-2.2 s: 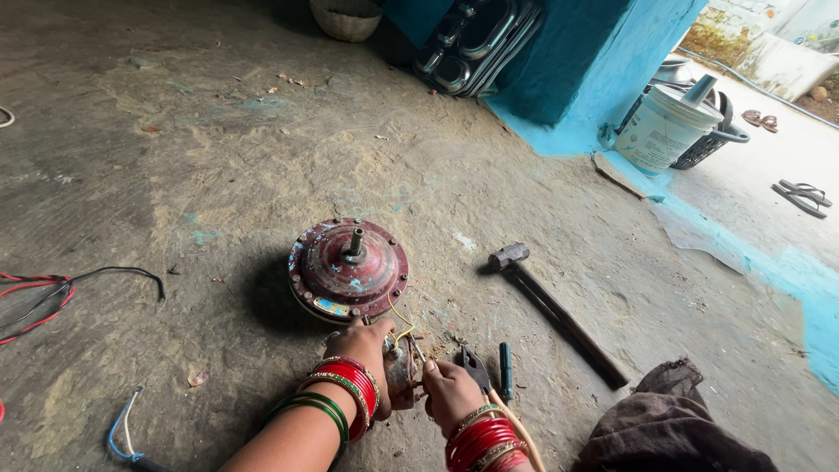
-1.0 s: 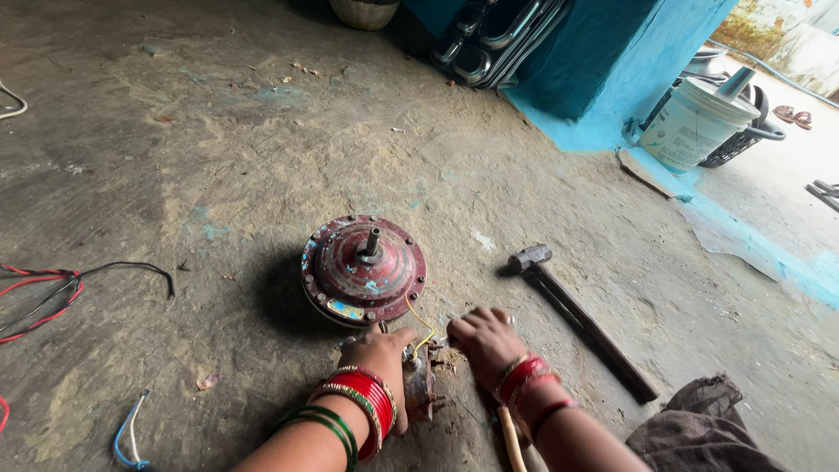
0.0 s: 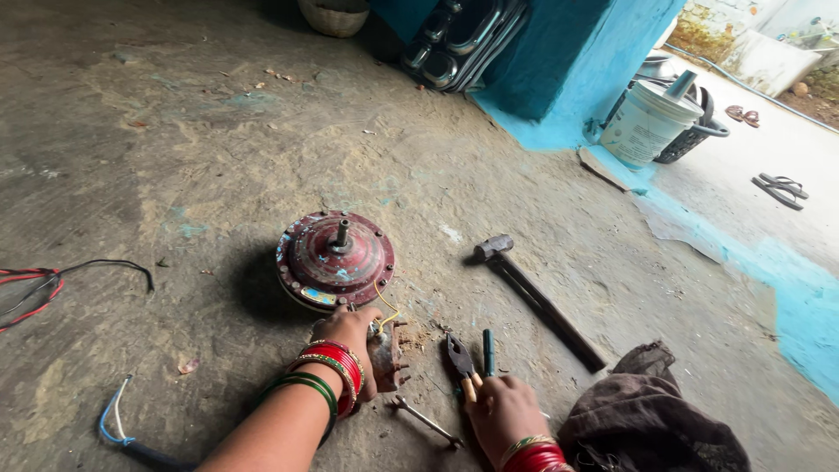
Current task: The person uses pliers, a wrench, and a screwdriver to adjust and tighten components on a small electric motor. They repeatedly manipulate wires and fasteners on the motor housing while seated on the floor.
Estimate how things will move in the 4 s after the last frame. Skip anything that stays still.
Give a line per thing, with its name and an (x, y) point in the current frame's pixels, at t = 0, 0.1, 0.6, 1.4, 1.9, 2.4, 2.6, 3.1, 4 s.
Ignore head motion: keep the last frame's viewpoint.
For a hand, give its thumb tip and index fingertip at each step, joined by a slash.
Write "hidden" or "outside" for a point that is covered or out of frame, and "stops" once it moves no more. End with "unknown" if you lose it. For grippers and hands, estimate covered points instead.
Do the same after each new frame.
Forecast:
green-handled screwdriver: (489, 351) (489, 351) (484, 352) (497, 382) (480, 386) (431, 343) (417, 351) (421, 357) (429, 372)
right hand: (469, 409)/(478, 413) (473, 418)/(491, 413) (484, 394)/(483, 370) (493, 387)/(491, 373) (469, 397)/(480, 377) (433, 379)/(449, 330) (417, 380)/(437, 387) (427, 379)/(445, 392) (441, 394)/(445, 379)

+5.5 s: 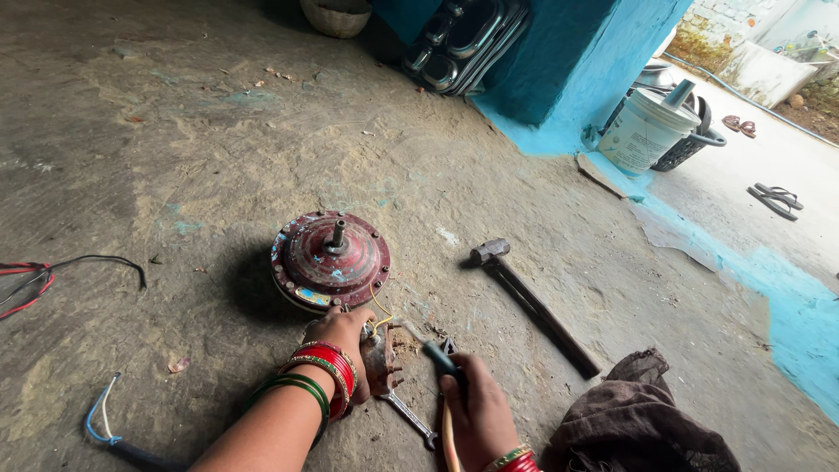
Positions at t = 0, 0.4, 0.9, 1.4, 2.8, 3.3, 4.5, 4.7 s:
small rusty motor with yellow wires: (375, 358) (376, 357) (362, 361) (355, 373) (374, 348) (365, 351) stops
small steel wrench: (410, 417) (410, 417) (410, 417) (410, 417) (410, 417) (446, 379) (403, 396) (397, 392)
green-handled screwdriver: (437, 355) (447, 362) (421, 403) (487, 390) (498, 400) stops
left hand: (361, 401)/(369, 321) (361, 401)/(371, 317) (346, 404)/(358, 319) (347, 421)/(353, 326) (389, 397)/(362, 309) (368, 400)/(340, 310) (366, 404)/(350, 312) (375, 406)/(351, 310)
right hand: (446, 377)/(452, 365) (444, 392)/(451, 388) (433, 418)/(442, 413) (493, 411)/(499, 407) (459, 395)/(468, 394) (457, 378)/(440, 369) (408, 400)/(397, 421) (402, 405)/(396, 409)

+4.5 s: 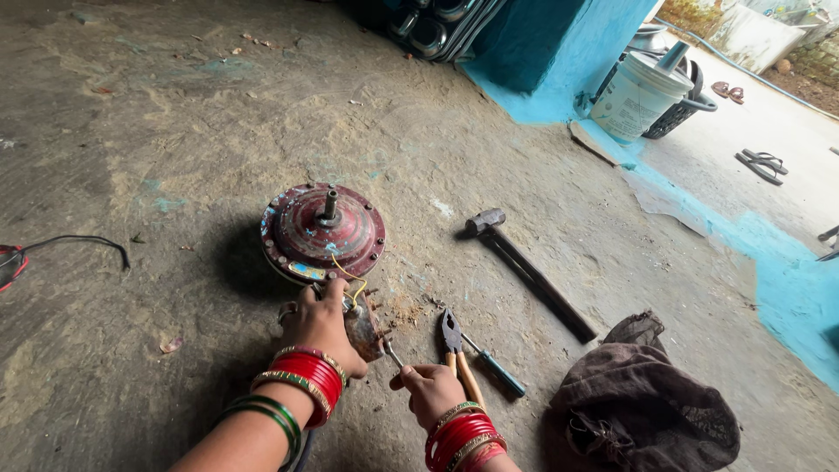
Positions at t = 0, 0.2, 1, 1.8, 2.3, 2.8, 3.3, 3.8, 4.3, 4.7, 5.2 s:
small steel wrench: (400, 364) (393, 361) (386, 359) (372, 342) (374, 345) (385, 341) (378, 367) (372, 351) (371, 341) (372, 348) (381, 344)
right hand: (404, 370)/(394, 390) (398, 375)/(392, 379) (402, 361)/(406, 395) (388, 346)/(394, 383) (390, 349)/(399, 367) (402, 350)/(413, 347) (406, 373)/(398, 397) (441, 338)/(393, 369) (388, 353)/(383, 374) (384, 356)/(388, 375) (397, 364)/(409, 363)

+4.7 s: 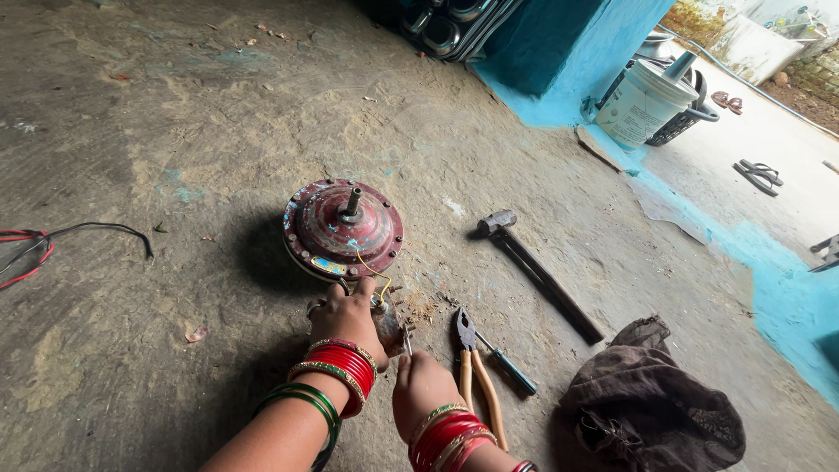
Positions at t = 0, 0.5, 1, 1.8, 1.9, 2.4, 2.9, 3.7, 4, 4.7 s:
small steel wrench: (408, 346) (414, 344) (415, 332) (443, 358) (433, 362) (415, 341) (410, 332) (411, 338) (410, 340) (420, 334)
right hand: (405, 354)/(409, 372) (417, 362)/(428, 361) (423, 340)/(425, 326) (450, 369)/(444, 392) (441, 369)/(437, 396) (423, 347)/(413, 364) (414, 328)/(407, 374) (412, 342)/(416, 382) (412, 342)/(417, 385) (419, 341)/(434, 340)

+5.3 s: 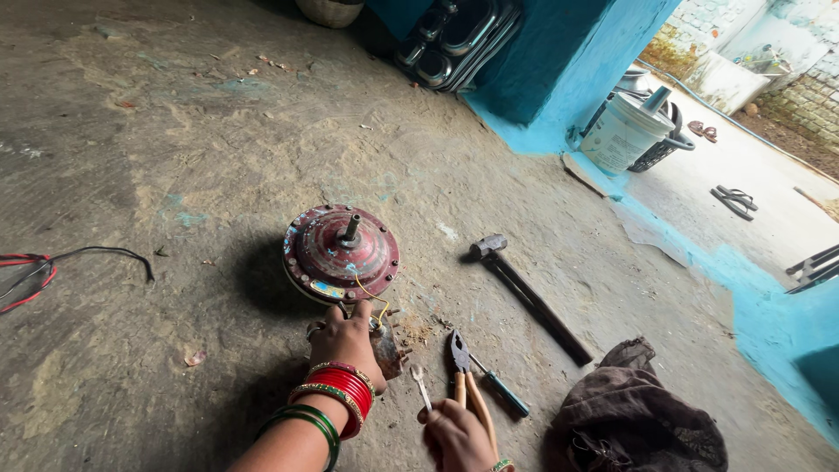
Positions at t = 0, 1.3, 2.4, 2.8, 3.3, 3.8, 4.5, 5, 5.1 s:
small steel wrench: (425, 396) (409, 367) (417, 355) (436, 394) (445, 378) (460, 379) (474, 378) (441, 390) (426, 384)
right hand: (431, 407)/(420, 414) (412, 370)/(411, 398) (426, 367)/(431, 369) (454, 387)/(425, 386) (458, 399)/(435, 367) (457, 389)/(491, 343) (469, 374)/(453, 383) (448, 388)/(428, 382) (438, 391)/(421, 388)

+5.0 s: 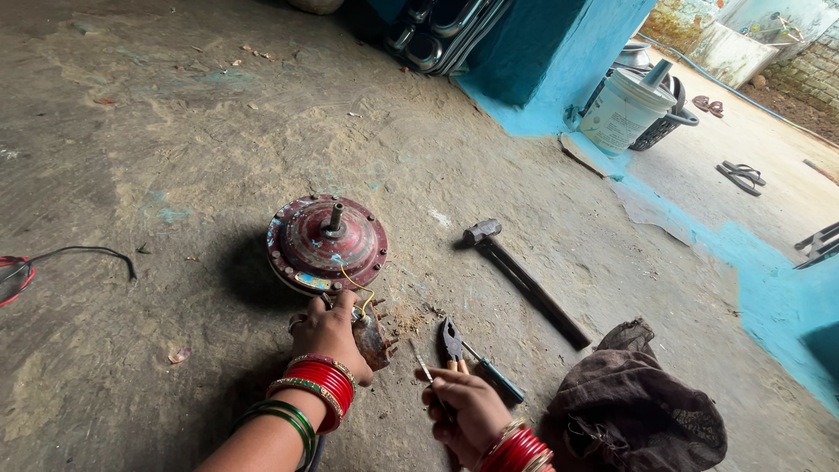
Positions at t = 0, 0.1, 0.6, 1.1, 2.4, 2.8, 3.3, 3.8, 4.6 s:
small rusty motor with yellow wires: (370, 340) (370, 340) (368, 340) (369, 339) (371, 334) (372, 335) (378, 334) (389, 335) (359, 330)
small steel wrench: (430, 379) (415, 373) (405, 378) (399, 373) (397, 364) (397, 359) (399, 352) (406, 350) (390, 352)
left hand: (367, 381)/(353, 300) (366, 380)/(353, 298) (365, 378)/(351, 299) (365, 379)/(352, 299) (392, 370)/(352, 297) (380, 379)/(350, 296) (377, 378)/(355, 298) (379, 350)/(367, 299) (367, 377)/(352, 293)
right hand: (437, 377)/(417, 371) (427, 380)/(411, 377) (417, 390)/(402, 391) (409, 381)/(395, 399) (401, 367)/(400, 394) (411, 358)/(404, 390) (399, 356)/(396, 386) (413, 354)/(408, 394) (394, 361)/(391, 389)

